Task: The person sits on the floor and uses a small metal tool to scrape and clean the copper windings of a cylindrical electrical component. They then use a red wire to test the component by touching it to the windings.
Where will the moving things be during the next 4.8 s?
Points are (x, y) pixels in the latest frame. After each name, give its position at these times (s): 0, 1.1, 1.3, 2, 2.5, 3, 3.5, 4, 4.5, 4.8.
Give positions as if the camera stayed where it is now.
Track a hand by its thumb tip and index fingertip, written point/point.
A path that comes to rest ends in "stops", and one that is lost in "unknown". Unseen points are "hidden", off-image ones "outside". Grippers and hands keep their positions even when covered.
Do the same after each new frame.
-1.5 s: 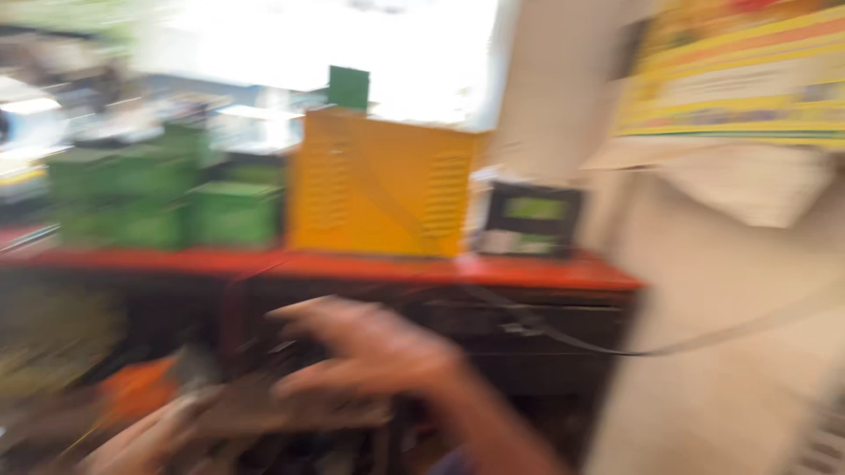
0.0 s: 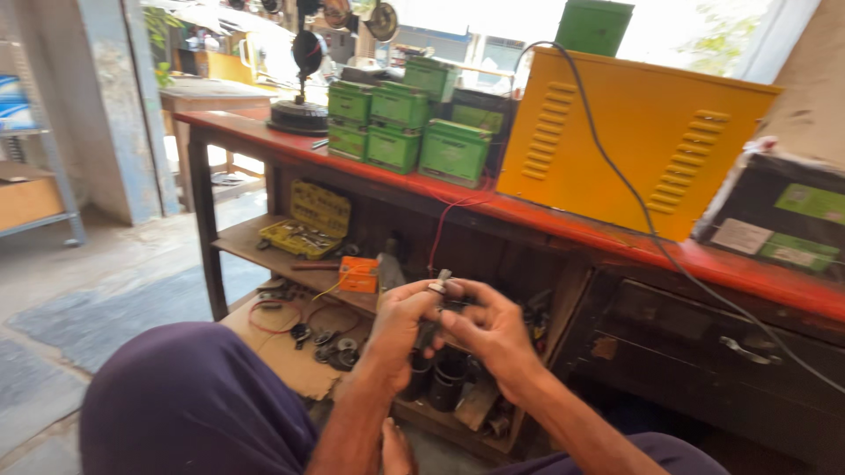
cylindrical motor armature with copper windings: (433, 321) (433, 332) (431, 336) (414, 346) (413, 331) (412, 315) (418, 310) (426, 297) (433, 312) (445, 318)
small thin metal scraping tool: hidden (462, 329) (461, 333) (439, 352) (440, 344) hidden hidden hidden hidden hidden
left hand: (435, 294)/(454, 291) (416, 287)/(457, 285) (405, 290)/(452, 293) (379, 288)/(426, 299) (381, 271)/(420, 276) (374, 269)/(397, 263) (387, 261)/(408, 243) (430, 272)/(417, 241) (415, 266)/(443, 262) (427, 269)/(459, 294)
right hand: (444, 318)/(445, 285) (463, 330)/(477, 318) (463, 335)/(476, 321) (451, 359)/(457, 345) (444, 357)/(447, 335) (430, 362)/(437, 328) (437, 355)/(443, 339) (450, 353)/(450, 335) (466, 348)/(456, 335) (461, 345)/(465, 329)

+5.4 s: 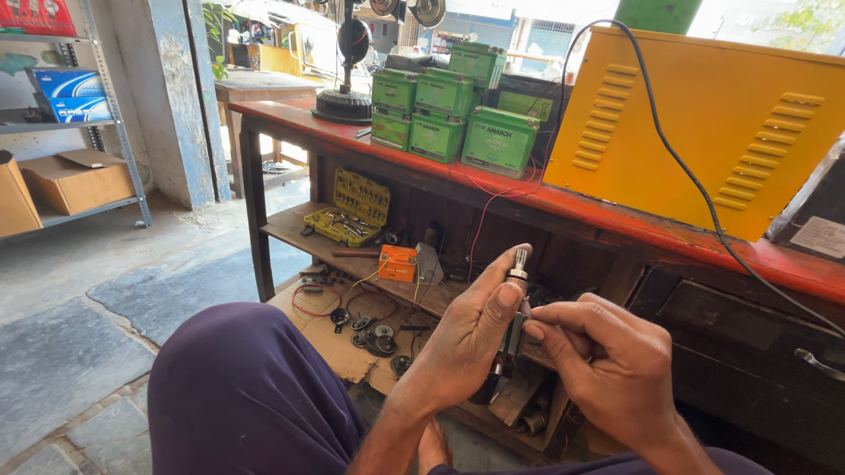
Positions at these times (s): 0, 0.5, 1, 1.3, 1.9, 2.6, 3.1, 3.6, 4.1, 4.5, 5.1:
cylindrical motor armature with copper windings: (511, 330) (516, 330) (512, 331) (495, 329) (483, 325) (457, 314) (458, 311) (479, 320) (497, 326) stops
small thin metal scraping tool: (526, 313) (538, 307) (532, 305) (516, 312) (501, 329) hidden hidden hidden (504, 316) hidden hidden
left hand: (511, 288)/(525, 249) (524, 317)/(535, 252) (490, 293)/(529, 266) (474, 279)/(521, 275) (458, 271)/(506, 263) (432, 267)/(458, 252) (452, 262)/(437, 246) (492, 275)/(478, 263) (477, 274)/(499, 270) (510, 288)/(515, 274) (483, 271)/(511, 261)
right hand: (530, 327)/(536, 313) (542, 317)/(550, 306) (545, 315)/(549, 298) (528, 328)/(523, 311) (515, 340)/(508, 323) (484, 350)/(480, 338) (485, 351)/(482, 347) (493, 356)/(497, 344) (509, 327)/(513, 316) (515, 318)/(519, 308) (523, 306)/(523, 298)

